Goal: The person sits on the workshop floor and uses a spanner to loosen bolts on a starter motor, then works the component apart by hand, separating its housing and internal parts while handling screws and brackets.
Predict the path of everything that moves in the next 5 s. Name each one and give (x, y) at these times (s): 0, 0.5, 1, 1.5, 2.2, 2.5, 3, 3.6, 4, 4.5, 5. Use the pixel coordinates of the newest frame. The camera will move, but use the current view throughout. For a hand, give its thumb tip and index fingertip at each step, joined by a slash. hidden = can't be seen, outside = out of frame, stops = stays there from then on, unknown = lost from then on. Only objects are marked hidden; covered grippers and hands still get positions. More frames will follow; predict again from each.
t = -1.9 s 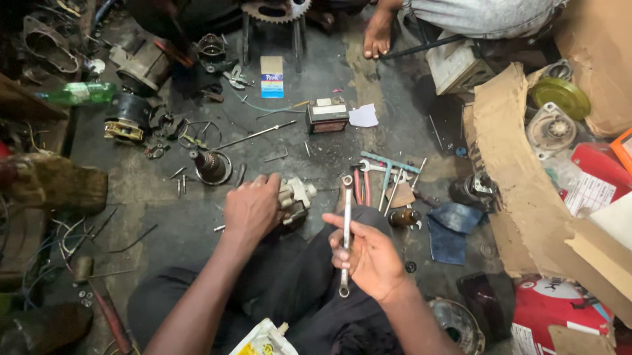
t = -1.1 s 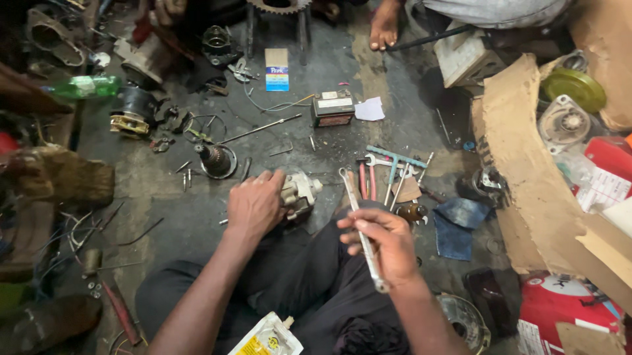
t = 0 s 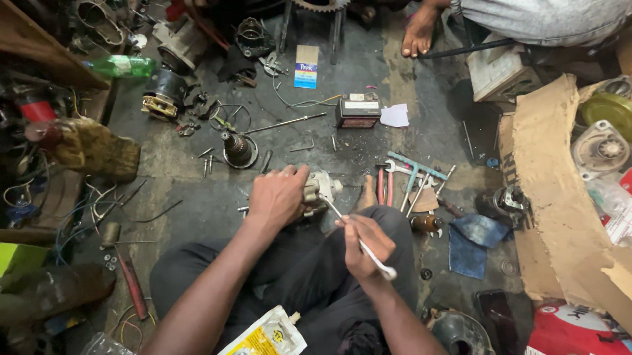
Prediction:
silver double-ended ring spanner: (357, 237) (351, 235) (337, 151) (331, 146) (366, 210) (358, 226) (348, 243) (345, 190) (357, 200) (341, 245) (355, 232)
left hand: (307, 193)/(297, 180) (301, 192)/(298, 179) (300, 187)/(299, 179) (302, 189)/(301, 175) (302, 191)/(301, 179) (300, 187)/(299, 179) (300, 191)/(299, 179) (300, 183)/(298, 177) (301, 190)/(296, 177) (299, 184)/(298, 176) (304, 180)/(303, 175)
right hand: (352, 223)/(345, 219) (342, 216)/(336, 212) (320, 137)/(339, 165) (321, 156)/(321, 167) (341, 201)/(340, 205) (337, 211)/(338, 212) (327, 232)/(333, 228) (315, 181)/(328, 194) (330, 182)/(342, 190) (318, 229)/(330, 227) (331, 203)/(338, 214)

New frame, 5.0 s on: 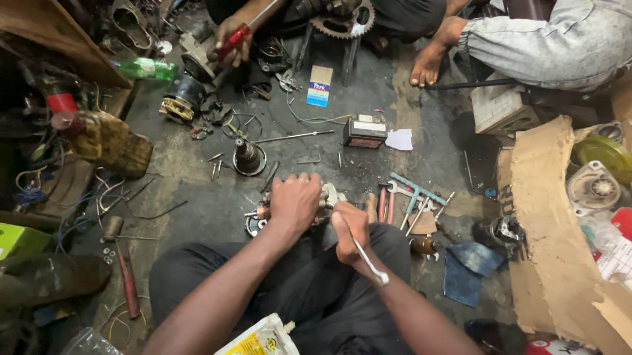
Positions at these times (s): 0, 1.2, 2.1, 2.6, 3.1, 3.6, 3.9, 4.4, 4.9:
silver double-ended ring spanner: (357, 245) (358, 216) (335, 265) (336, 261) (348, 243) (354, 245) (368, 229) (355, 188) (355, 174)
left hand: (311, 191)/(310, 186) (312, 195)/(314, 189) (315, 188)/(314, 182) (319, 189)/(317, 184) (322, 200)/(320, 184) (322, 189)/(320, 183) stops
right hand: (337, 214)/(343, 226) (344, 193)/(348, 217) (318, 247)/(327, 253) (330, 239)/(327, 248) (343, 206)/(337, 231) (350, 221)/(339, 236) (381, 203)/(369, 228) (347, 155)/(350, 185) (349, 142)/(351, 166)

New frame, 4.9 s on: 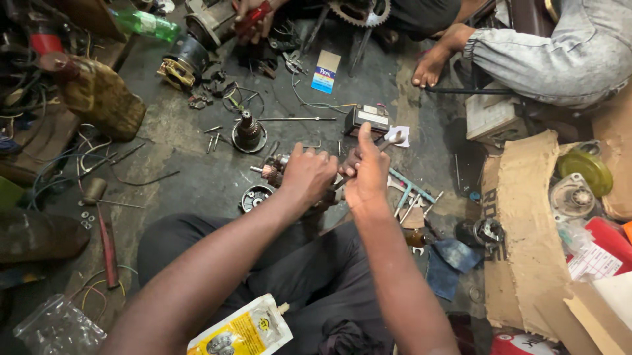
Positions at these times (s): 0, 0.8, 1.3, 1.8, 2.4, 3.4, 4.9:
silver double-ended ring spanner: (369, 158) (361, 151) (367, 152) (376, 157) (372, 145) (367, 152) (366, 181)
right hand: (368, 124)/(365, 150) (342, 163)/(357, 136) (352, 171)/(371, 151) (352, 163)/(379, 154) (358, 152)/(378, 146) (357, 164)/(371, 149) (377, 189)/(379, 185)

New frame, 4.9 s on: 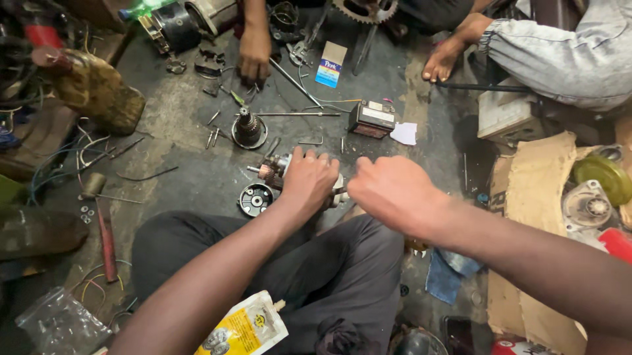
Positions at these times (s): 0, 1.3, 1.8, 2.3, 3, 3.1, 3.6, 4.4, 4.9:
silver double-ended ring spanner: (363, 188) (359, 179) (363, 158) (368, 154) (367, 167) (389, 148) (392, 179) (376, 163) (356, 130)
left hand: (325, 175)/(325, 170) (326, 166)/(325, 167) (328, 166)/(325, 167) (326, 165)/(322, 164) (326, 172)/(326, 163) (325, 176)/(326, 165) (316, 165)/(313, 165) (319, 170)/(318, 168) (315, 174)/(316, 170)
right hand: (374, 196)/(377, 192) (360, 179)/(374, 175) (367, 166)/(379, 164) (366, 169)/(378, 161) (368, 175)/(382, 168) (391, 166)/(404, 162) (414, 191)/(403, 179) (382, 173)/(385, 166) (363, 134)/(359, 127)

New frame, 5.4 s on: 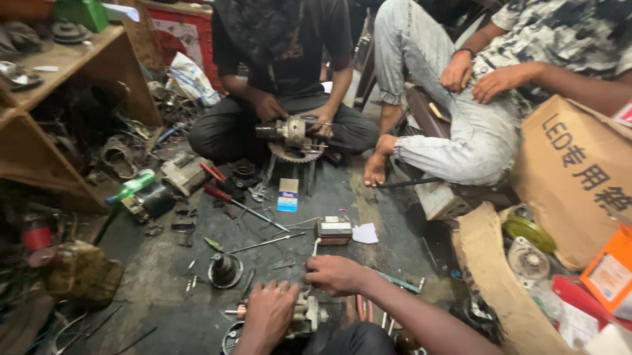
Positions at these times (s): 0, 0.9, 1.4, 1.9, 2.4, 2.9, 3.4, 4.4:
silver double-ended ring spanner: (313, 264) (315, 267) (317, 261) (325, 268) (319, 278) (326, 267) (319, 262) (324, 253)
left hand: (290, 300)/(291, 296) (289, 297)/(289, 294) (292, 302)/(291, 294) (292, 311)/(292, 302) (288, 304)/(291, 297) (285, 304)/(289, 295) (289, 305)/(294, 295) (289, 308)/(315, 290)
right hand: (318, 290)/(310, 281) (315, 278)/(314, 270) (320, 277)/(303, 272) (324, 284)/(324, 272) (321, 287)/(315, 284) (334, 270)/(323, 269) (325, 269)/(318, 261) (348, 252)/(354, 233)

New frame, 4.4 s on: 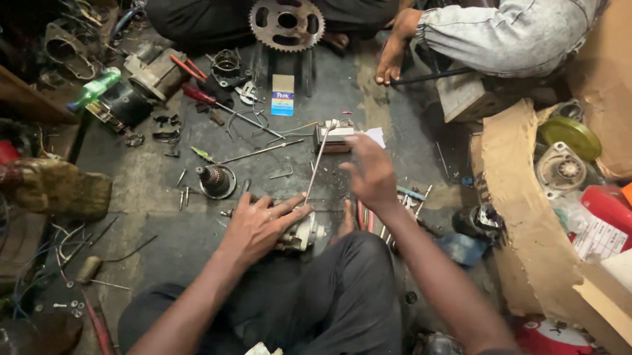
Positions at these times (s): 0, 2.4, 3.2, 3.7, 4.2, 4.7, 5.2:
silver double-ended ring spanner: (317, 166) (317, 166) (315, 167) (319, 170) (315, 171) (332, 174) (322, 184)
left hand: (279, 224)/(307, 206) (289, 226)/(310, 205) (283, 215)/(282, 208) stops
right hand: (346, 164)/(353, 142) (317, 39)/(279, 8) (318, 189)/(324, 158) (314, 188)/(324, 159) (311, 187)/(319, 160) (332, 190)/(334, 175) (323, 191)/(319, 174)

